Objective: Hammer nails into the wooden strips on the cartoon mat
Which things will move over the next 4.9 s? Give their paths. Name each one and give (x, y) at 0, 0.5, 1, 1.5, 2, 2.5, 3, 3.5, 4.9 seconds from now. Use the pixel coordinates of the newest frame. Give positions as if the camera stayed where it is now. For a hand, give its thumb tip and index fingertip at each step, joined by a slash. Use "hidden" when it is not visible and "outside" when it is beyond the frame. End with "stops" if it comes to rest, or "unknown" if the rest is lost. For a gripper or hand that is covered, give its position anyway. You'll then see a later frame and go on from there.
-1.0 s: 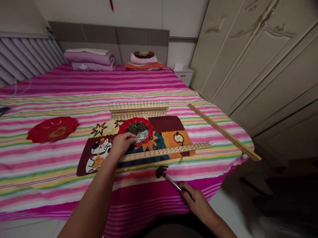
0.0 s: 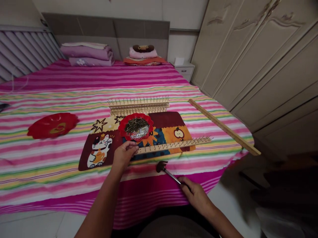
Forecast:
claw hammer with metal shaft: (172, 177) (172, 177) (153, 151) (172, 179) (172, 177) (172, 177) (171, 177) (172, 177) (165, 166)
left hand: (140, 146)/(137, 146) (139, 149)/(139, 149) (139, 149)/(140, 150) (134, 145)/(135, 143) (135, 135)/(135, 137) (135, 137)/(135, 138) (133, 133)/(131, 134) (134, 148)/(135, 142) (140, 152)/(141, 152)
right hand: (181, 184)/(177, 184) (182, 186)/(176, 184) (164, 159)/(157, 153) (182, 187)/(176, 184) (182, 184)/(178, 185) (181, 184)/(177, 185) (181, 184)/(177, 185) (181, 185)/(176, 185) (175, 176)/(168, 170)

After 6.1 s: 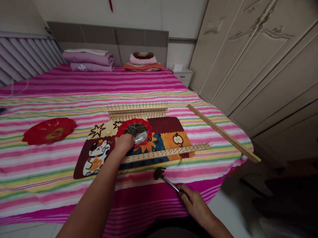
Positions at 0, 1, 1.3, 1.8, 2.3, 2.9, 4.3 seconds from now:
claw hammer with metal shaft: (170, 184) (169, 184) (169, 185) (169, 185) (169, 185) (147, 158) (167, 186)
left hand: (133, 140)/(132, 142) (133, 139)/(132, 139) (128, 140)/(126, 136) (131, 155)/(130, 153) (134, 154)/(134, 153) (134, 156)/(135, 158) (133, 142)/(133, 143)
right hand: (180, 191)/(175, 192) (179, 192)/(174, 192) (179, 192)/(174, 192) (178, 193)/(174, 191) (178, 192)/(173, 191) (157, 167)/(152, 162) (177, 192)/(173, 194)

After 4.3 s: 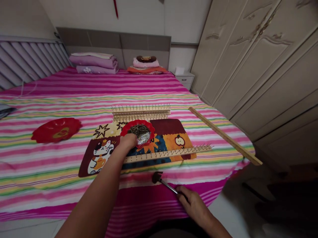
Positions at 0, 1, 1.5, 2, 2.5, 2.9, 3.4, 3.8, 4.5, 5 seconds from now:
claw hammer with metal shaft: (169, 187) (168, 187) (169, 187) (169, 188) (152, 164) (166, 183) (168, 186) stops
left hand: (136, 143)/(136, 143) (130, 157)/(130, 155) (136, 157)/(135, 155) (136, 158)/(136, 158) (136, 160)/(137, 162) (132, 158)/(135, 157) (135, 142)/(137, 144) (132, 139)/(133, 139) (129, 155)/(129, 153) (131, 154)/(131, 152)
right hand: (179, 193)/(175, 194) (178, 194)/(174, 193) (178, 194)/(174, 193) (178, 195)/(174, 194) (163, 174)/(157, 169) (176, 191)/(170, 186) (178, 191)/(174, 193) stops

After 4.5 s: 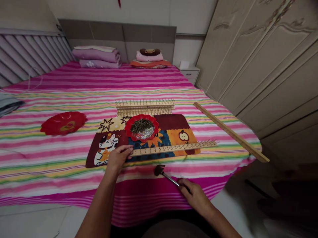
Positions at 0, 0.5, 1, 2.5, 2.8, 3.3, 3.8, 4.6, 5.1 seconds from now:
claw hammer with metal shaft: (171, 179) (170, 179) (165, 176) (174, 177) (173, 177) (173, 177) (173, 178) (149, 159) (176, 177)
left hand: (134, 148)/(133, 147) (135, 147)/(135, 146) (136, 150)/(137, 151) (138, 135)/(138, 136) (130, 145)/(130, 142) (134, 151)/(132, 150) (134, 151)/(134, 151) (134, 155)/(135, 156) (128, 146)/(129, 144)
right hand: (180, 185)/(176, 187) (180, 185)/(176, 186) (175, 183)/(170, 181) (183, 183)/(180, 186) (183, 184)/(180, 186) (183, 184)/(180, 186) (183, 185)/(180, 185) (161, 167)/(155, 165) (184, 185)/(182, 186)

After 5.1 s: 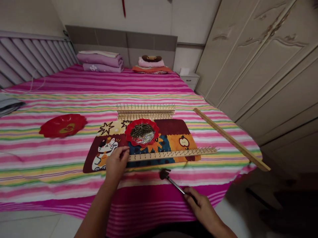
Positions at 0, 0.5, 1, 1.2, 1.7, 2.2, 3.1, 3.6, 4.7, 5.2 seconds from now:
claw hammer with metal shaft: (176, 185) (175, 184) (174, 184) (174, 184) (174, 185) (174, 184) (174, 185) (151, 167) (174, 186) (173, 187)
thin metal nail: hidden hidden (140, 137) (137, 137) (121, 149) (119, 148) (129, 156) (130, 156) hidden hidden
left hand: (128, 151)/(130, 149) (142, 141)/(142, 142) (140, 138)/(139, 138) (137, 137)/(135, 138) (117, 152)/(116, 153) (122, 148)/(119, 149) (130, 155)/(128, 155) (129, 156)/(130, 157) (138, 141)/(139, 142) (129, 140)/(131, 138)
right hand: (185, 194)/(182, 195) (185, 191)/(183, 195) (184, 192)/(182, 196) (184, 192)/(182, 195) (183, 193)/(182, 196) (183, 192)/(181, 194) (183, 193)/(181, 193) (162, 176)/(157, 175) (184, 193)/(182, 197) (183, 193)/(181, 198)

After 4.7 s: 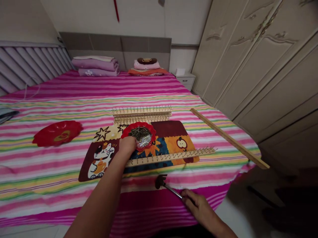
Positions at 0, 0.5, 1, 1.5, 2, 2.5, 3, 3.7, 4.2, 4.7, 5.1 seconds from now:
claw hammer with metal shaft: (172, 190) (172, 191) (171, 191) (171, 191) (171, 191) (171, 192) (172, 191) (164, 190) (139, 171) (173, 190) (173, 188)
left hand: (135, 145)/(136, 146) (124, 145)/(126, 143) (121, 164)/(121, 161) (124, 162)/(124, 161) (120, 173)/(120, 176) (122, 167)/(121, 170) (125, 163)/(122, 164) (127, 165)/(128, 165) (125, 167)/(126, 168) (122, 156)/(123, 154) (132, 145)/(133, 146)
right hand: (183, 197)/(182, 201) (182, 197)/(180, 202) (182, 198)/(180, 201) (182, 198)/(180, 201) (181, 197)/(180, 202) (182, 198)/(180, 200) (182, 198)/(180, 200) (175, 199)/(170, 198) (149, 179)/(145, 179) (183, 198)/(180, 199) (183, 195)/(181, 199)

